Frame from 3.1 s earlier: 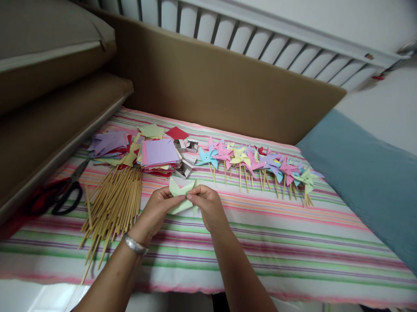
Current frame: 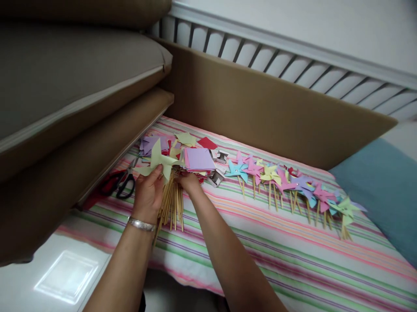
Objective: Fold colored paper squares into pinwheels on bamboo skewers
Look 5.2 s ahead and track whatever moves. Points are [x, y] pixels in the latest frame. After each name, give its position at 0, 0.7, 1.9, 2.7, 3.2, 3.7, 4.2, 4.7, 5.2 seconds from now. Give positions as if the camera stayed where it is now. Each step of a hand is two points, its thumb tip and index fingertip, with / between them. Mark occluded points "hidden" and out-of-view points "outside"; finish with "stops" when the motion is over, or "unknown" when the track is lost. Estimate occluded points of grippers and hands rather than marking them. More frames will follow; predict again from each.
light green paper pinwheel: [158, 162] [212, 185] [240, 209] [236, 206] [231, 201] [225, 196] [234, 206] [239, 206] [238, 204]
bamboo skewer: hidden [242, 215] [241, 204] [235, 201] [245, 195] [255, 196] [256, 197] [238, 200] [234, 197]
left hand: [164, 165]/[159, 161] [215, 187]/[211, 179] [237, 207]/[238, 207] [232, 204]/[234, 204] [226, 200]/[228, 200] [223, 197]/[223, 195] [230, 205]/[229, 204] [236, 203]/[237, 205] [232, 201]/[235, 200]

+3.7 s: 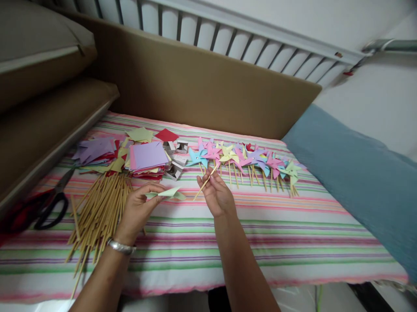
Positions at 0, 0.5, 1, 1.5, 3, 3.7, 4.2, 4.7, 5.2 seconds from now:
light green paper pinwheel: [169, 193] [180, 201] [182, 201] [180, 199] stops
bamboo skewer: [205, 184] [203, 184] [182, 194] [178, 192] [176, 193] stops
left hand: [167, 194]/[167, 192] [176, 201]/[176, 200] [176, 199]/[178, 201] [173, 197]/[175, 196] stops
right hand: [209, 175]/[211, 169] [208, 175]/[209, 171] [181, 191]/[179, 191] [182, 195]/[176, 192] stops

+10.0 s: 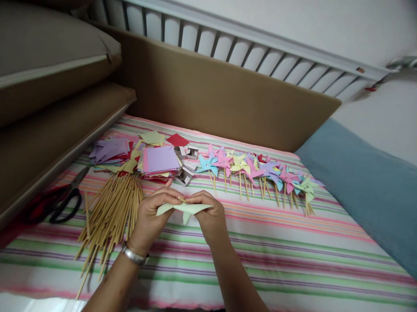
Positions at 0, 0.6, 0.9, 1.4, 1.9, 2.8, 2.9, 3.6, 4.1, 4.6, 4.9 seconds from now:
light green paper pinwheel: [186, 210] [177, 200] [165, 189] [195, 173] [213, 166] [212, 170] stops
bamboo skewer: [183, 200] [183, 200] [183, 199] [201, 188] [214, 181] [211, 184] stops
lavender paper square: [162, 159] [162, 159] [162, 159] [162, 159] [162, 159] [162, 159] [162, 159] [158, 158] [155, 158] [161, 158] [153, 189]
left hand: [181, 204]/[184, 205] [176, 198]/[173, 197] unknown
right hand: [187, 204]/[185, 202] [187, 203]/[181, 197] [189, 208]/[186, 205] [203, 197]/[201, 199] [214, 187]/[211, 189] [205, 185]/[204, 186] [191, 182]/[189, 183] [150, 169]/[158, 159] [153, 167]/[154, 163] [170, 162]/[165, 158] [165, 214]/[154, 203]

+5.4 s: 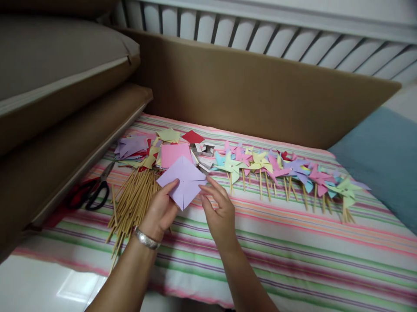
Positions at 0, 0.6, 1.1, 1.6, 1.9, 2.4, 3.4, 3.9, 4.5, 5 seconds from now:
lavender paper square: [182, 181] [195, 185] [196, 192] [216, 180] [189, 187] [187, 185] [195, 189] [194, 190] [202, 201] [206, 195]
left hand: [180, 180]/[181, 172] [191, 186]/[194, 180] [198, 197]/[204, 184] [186, 183]/[193, 184] [186, 185]/[187, 179] [188, 186]/[188, 184] [198, 192]/[197, 191] [199, 195]/[197, 191] [205, 206]/[204, 199] [205, 199]/[202, 194]
right hand: [202, 195]/[199, 186] [201, 195]/[205, 183] [208, 200]/[199, 185] [225, 193]/[218, 189] [199, 204]/[191, 202] [194, 203]/[190, 201] [198, 199]/[199, 205] [198, 200]/[199, 205] [201, 202]/[206, 184] [208, 192]/[220, 177]

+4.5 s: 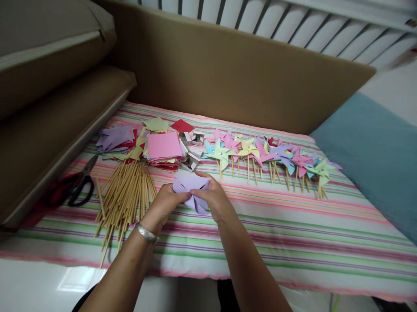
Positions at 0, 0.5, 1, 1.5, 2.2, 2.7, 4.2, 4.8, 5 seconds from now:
lavender paper square: [192, 189] [195, 183] [192, 181] [171, 176] [177, 176] [183, 177] [194, 194] [204, 182] [199, 181]
left hand: [194, 193]/[194, 187] [194, 187]/[191, 182] [190, 183]/[189, 183] [172, 176]/[170, 170] [180, 178]/[178, 175] [188, 182]/[186, 182] [197, 198]/[194, 199] [192, 183]/[192, 182] [195, 184]/[194, 184]
right hand: [190, 190]/[195, 172] [197, 179]/[209, 165] [194, 178]/[207, 166] [195, 183]/[196, 170] [184, 189]/[181, 189] [189, 185]/[189, 187] [194, 194]/[196, 172] [202, 180]/[212, 164] [200, 178]/[213, 164]

